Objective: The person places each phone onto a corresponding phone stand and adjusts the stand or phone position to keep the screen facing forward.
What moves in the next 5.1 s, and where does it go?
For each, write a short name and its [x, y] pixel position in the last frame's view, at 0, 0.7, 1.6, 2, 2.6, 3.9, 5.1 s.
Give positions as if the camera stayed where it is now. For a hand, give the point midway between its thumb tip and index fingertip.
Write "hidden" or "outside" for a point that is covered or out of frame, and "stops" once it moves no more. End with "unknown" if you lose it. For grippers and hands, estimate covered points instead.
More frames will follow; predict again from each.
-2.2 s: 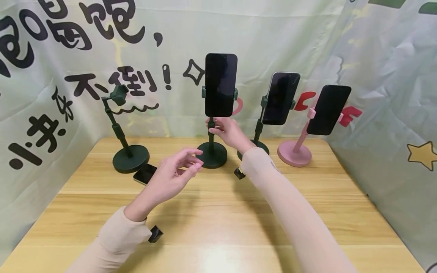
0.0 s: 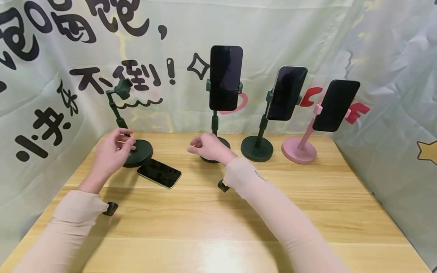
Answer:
dark green phone stand: [122, 124] [122, 124] [122, 124] [122, 124] [124, 128] [136, 135] [140, 130]
left hand: [136, 135] [115, 125] [119, 119] [121, 120] [123, 121] [132, 135] [134, 155]
right hand: [192, 148] [176, 158] [157, 158] [151, 158] [146, 157] [141, 145] [145, 136]

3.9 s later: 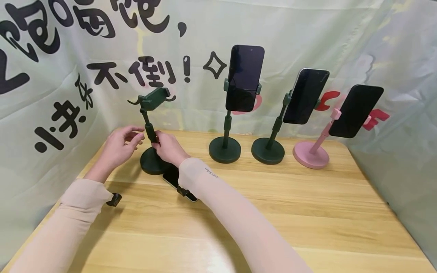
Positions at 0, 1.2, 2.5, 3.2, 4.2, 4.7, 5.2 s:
dark green phone stand: [150, 132] [155, 127] [185, 129] [207, 140] [242, 161] [247, 166] [252, 169]
left hand: [145, 132] [146, 151] [158, 157] [160, 159] [163, 161] [164, 164] [165, 165]
right hand: [154, 142] [158, 133] [186, 136] [208, 147] [242, 167] [247, 172] [252, 176]

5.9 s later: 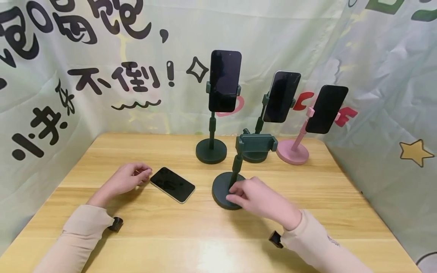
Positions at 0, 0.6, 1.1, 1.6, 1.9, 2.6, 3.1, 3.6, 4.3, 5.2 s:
black phone with pale green edge: [172, 185] [172, 185] [169, 182] [172, 187] [177, 191] [182, 196] [186, 196] [186, 184] [191, 171] [263, 131]
left hand: [155, 172] [158, 175] [159, 175] [162, 179] [164, 183] [170, 185] [169, 182] [164, 174] [177, 176] [213, 166]
right hand: [231, 198] [177, 193] [174, 188] [178, 191] [180, 192] [184, 192] [187, 192] [189, 182] [194, 170] [262, 131]

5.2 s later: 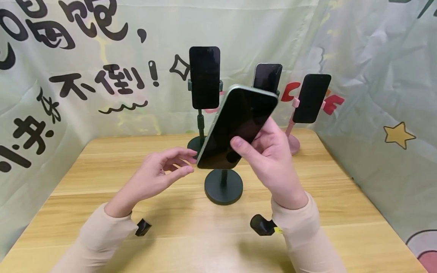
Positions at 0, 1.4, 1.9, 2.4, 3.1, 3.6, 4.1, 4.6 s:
dark green phone stand: [224, 177] [233, 160] [227, 159] [224, 158] [224, 159] [222, 159] [222, 161] [222, 165]
black phone with pale green edge: [236, 127] [260, 100] [247, 101] [245, 100] [240, 106] [236, 109] [237, 118] [236, 129]
left hand: [198, 164] [229, 147] [223, 144] stops
right hand: [236, 127] [260, 98] [247, 99] [245, 99] [240, 99] [240, 84] [241, 96] [239, 109]

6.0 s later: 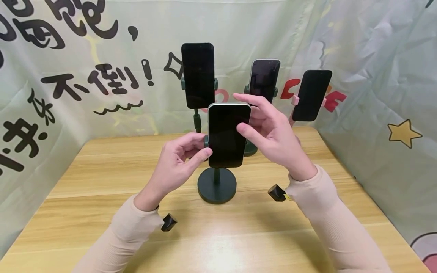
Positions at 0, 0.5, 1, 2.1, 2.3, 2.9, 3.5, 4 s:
dark green phone stand: [217, 172] [218, 173] [218, 173] [217, 173] [215, 173] [202, 173] [187, 164] hidden
black phone with pale green edge: [228, 136] [228, 135] [228, 135] [226, 136] [222, 135] [201, 135] [177, 127] hidden
left hand: [215, 148] [214, 153] [215, 164] [221, 159] [218, 161] [203, 162] [186, 155] unknown
right hand: [240, 113] [256, 129] [248, 160] [222, 179] [220, 179] [210, 182] [211, 181] unknown

